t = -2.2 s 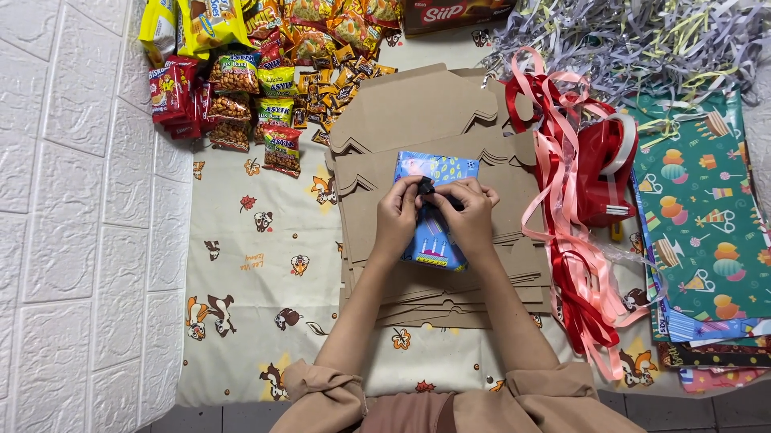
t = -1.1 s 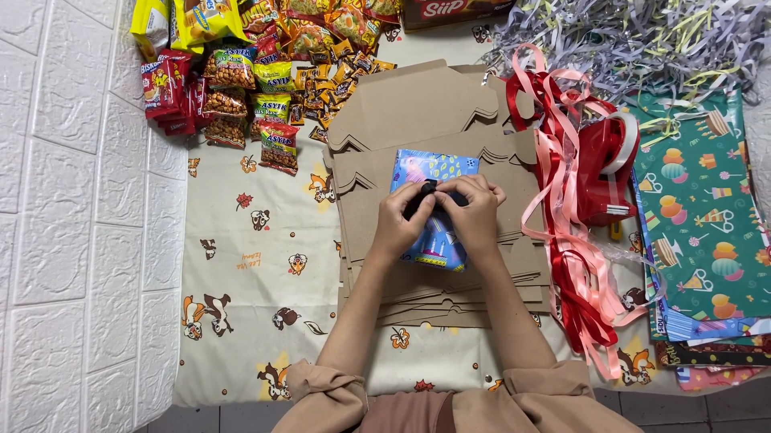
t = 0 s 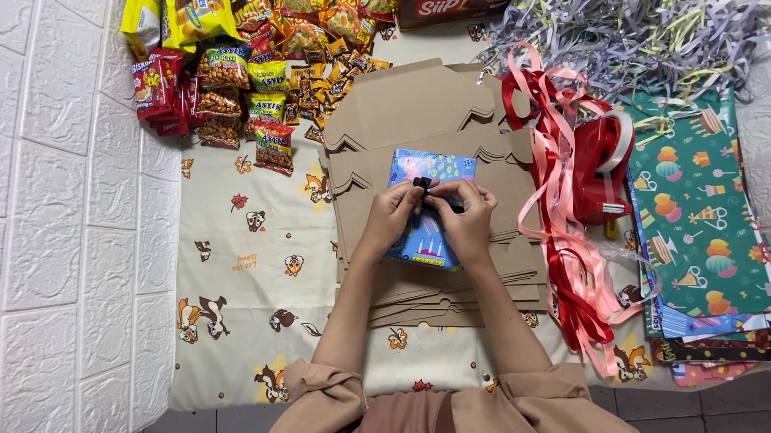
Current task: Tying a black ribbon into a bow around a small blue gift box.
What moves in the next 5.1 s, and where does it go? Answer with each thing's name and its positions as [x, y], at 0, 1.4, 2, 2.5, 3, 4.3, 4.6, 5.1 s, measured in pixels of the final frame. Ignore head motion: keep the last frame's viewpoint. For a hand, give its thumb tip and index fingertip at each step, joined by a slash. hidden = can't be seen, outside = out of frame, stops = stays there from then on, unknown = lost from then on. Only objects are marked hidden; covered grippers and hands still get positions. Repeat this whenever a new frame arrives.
black ribbon: [424, 191] [425, 196] [428, 202] [432, 209] [431, 211] [426, 204] stops
left hand: [421, 187]/[418, 215] [423, 192]/[428, 213] [422, 193]/[426, 213] [422, 201]/[429, 212] [422, 203]/[431, 203] [409, 192]/[401, 194] [413, 197]/[405, 193] [404, 194]/[408, 187]
right hand: [423, 196]/[432, 195] [421, 197]/[440, 197] [426, 188]/[420, 187] [433, 195]/[435, 201] [435, 195]/[435, 202] [472, 196]/[475, 181] [420, 212]/[426, 176] [445, 182]/[440, 182]

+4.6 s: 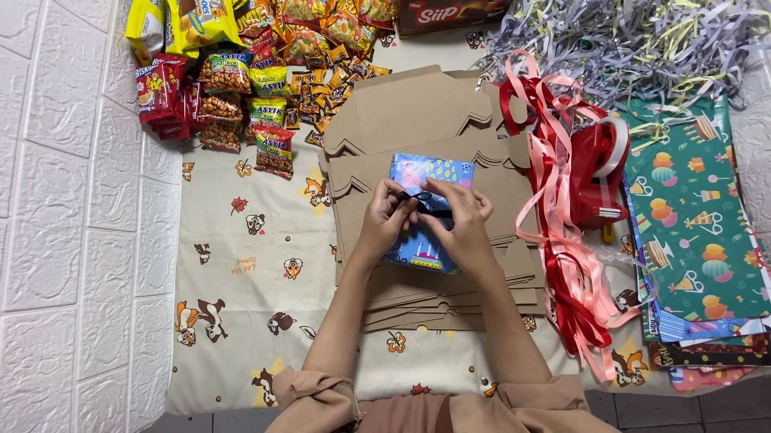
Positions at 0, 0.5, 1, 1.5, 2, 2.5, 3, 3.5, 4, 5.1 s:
left hand: [413, 198]/[405, 195] [404, 196]/[408, 189] [442, 232]/[448, 237] [454, 245]/[452, 253] [426, 225]/[416, 221] [421, 229]/[411, 227] [414, 243]/[411, 239] [409, 248]/[414, 229] [418, 220]/[405, 215] [428, 248]/[428, 243]
right hand: [420, 214]/[426, 179] [445, 184]/[440, 184] [433, 179]/[438, 181] [434, 178]/[433, 182] [430, 178]/[433, 182] [432, 177]/[434, 181] stops

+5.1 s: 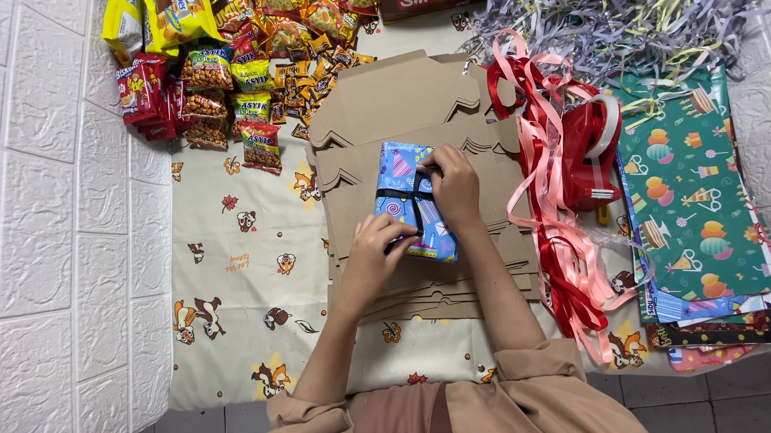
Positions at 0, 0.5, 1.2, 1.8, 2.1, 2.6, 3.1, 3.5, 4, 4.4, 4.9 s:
left hand: [418, 241]/[418, 236] [450, 212]/[450, 210] [408, 180]/[417, 181] [408, 180]/[413, 176] [408, 180]/[412, 176] [404, 180]/[410, 177] [400, 179]/[405, 175] [401, 179]/[407, 176] [399, 181]/[402, 176] [395, 177]/[404, 172] [409, 188]/[419, 180]
right hand: [425, 166]/[424, 171] [422, 165]/[426, 169] [424, 161]/[429, 160] [414, 215]/[415, 198] [412, 195]/[417, 176] [419, 188]/[422, 182] [420, 191]/[418, 183] [417, 189]/[415, 184] [418, 190]/[416, 187] [423, 186]/[421, 183] [421, 190]/[422, 190]

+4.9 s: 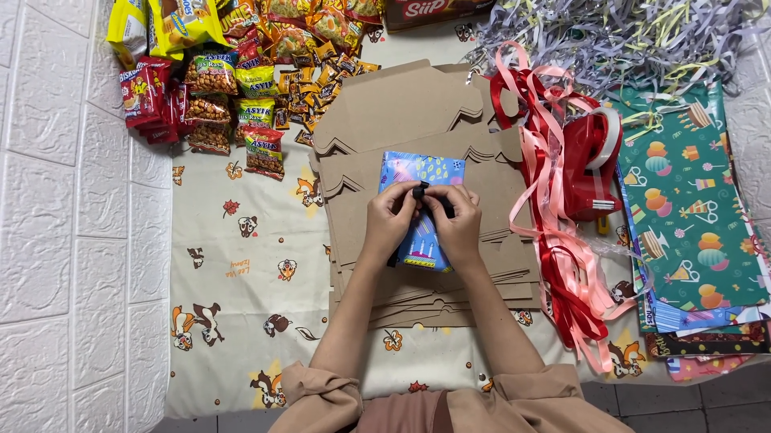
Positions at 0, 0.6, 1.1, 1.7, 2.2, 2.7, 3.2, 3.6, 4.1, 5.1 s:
small blue gift box: [420, 210] [420, 210] [419, 211] [419, 210] [421, 213] [423, 210] [443, 206] stops
black ribbon: [420, 196] [423, 195] [424, 194] [423, 197] [426, 206] [419, 199] [442, 199] stops
left hand: [413, 193]/[423, 186] [429, 202]/[429, 192] [413, 195]/[428, 188] [425, 195]/[429, 195] [420, 190]/[421, 215] [407, 183]/[420, 192] [429, 183]/[446, 185] [482, 221]/[475, 240] [491, 263]/[479, 259] [442, 220]/[432, 223]
right hand: [425, 196]/[425, 196] [426, 196]/[431, 198] [427, 197]/[431, 197] [425, 198]/[427, 198] [438, 191]/[436, 186] [422, 203]/[424, 184] [454, 190]/[447, 188] [461, 185]/[454, 184] stops

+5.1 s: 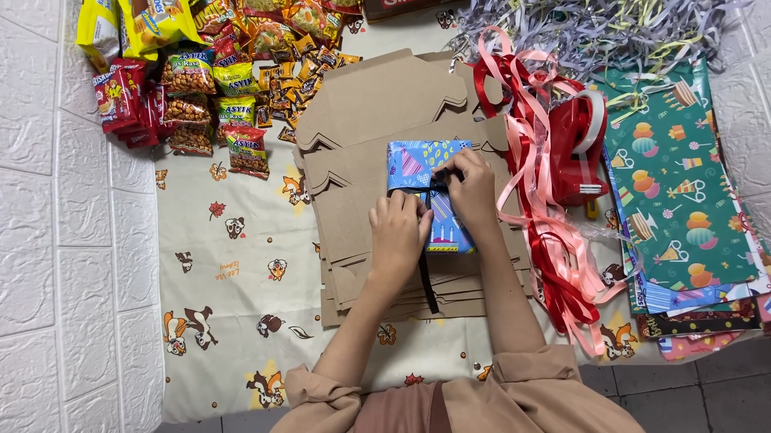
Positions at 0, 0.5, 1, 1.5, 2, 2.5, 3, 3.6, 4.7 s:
black ribbon: [430, 191] [428, 191] [428, 192] [433, 192] [437, 175] [433, 178] [432, 177] [427, 186] [432, 181]
left hand: [430, 213]/[420, 216] [413, 226]/[404, 208] [423, 228]/[421, 223] [453, 208]/[455, 204] [427, 175]/[436, 172] [420, 173]/[428, 157] [426, 182]/[429, 165] [424, 171]/[421, 181] [420, 174]/[433, 166]
right hand: [448, 176]/[436, 176] [448, 175]/[436, 176] [446, 176]/[436, 177] [449, 175]/[441, 175] [441, 176]/[439, 165] [438, 183]/[439, 178] stops

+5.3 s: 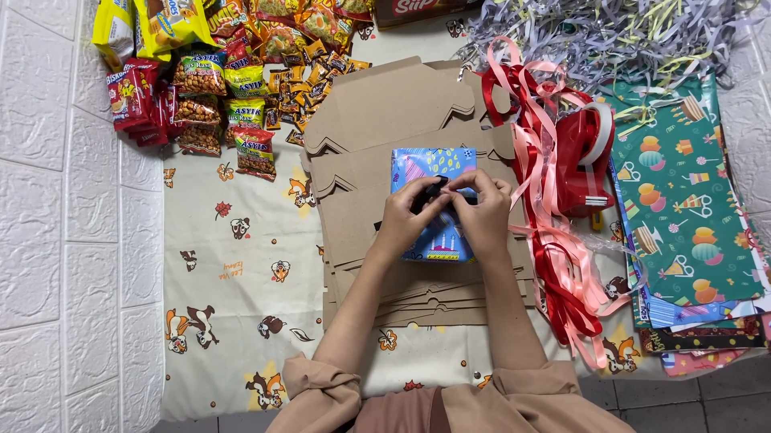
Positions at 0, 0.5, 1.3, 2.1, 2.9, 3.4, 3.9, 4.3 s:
left hand: [447, 199]/[443, 182] [431, 186]/[441, 191] [434, 188]/[426, 189] stops
right hand: [444, 192]/[454, 189] [444, 181]/[440, 173] [448, 186]/[446, 195] [435, 203]/[436, 200] [437, 195]/[438, 193] [441, 196]/[444, 194] [439, 190]/[447, 201] [442, 190]/[449, 202]

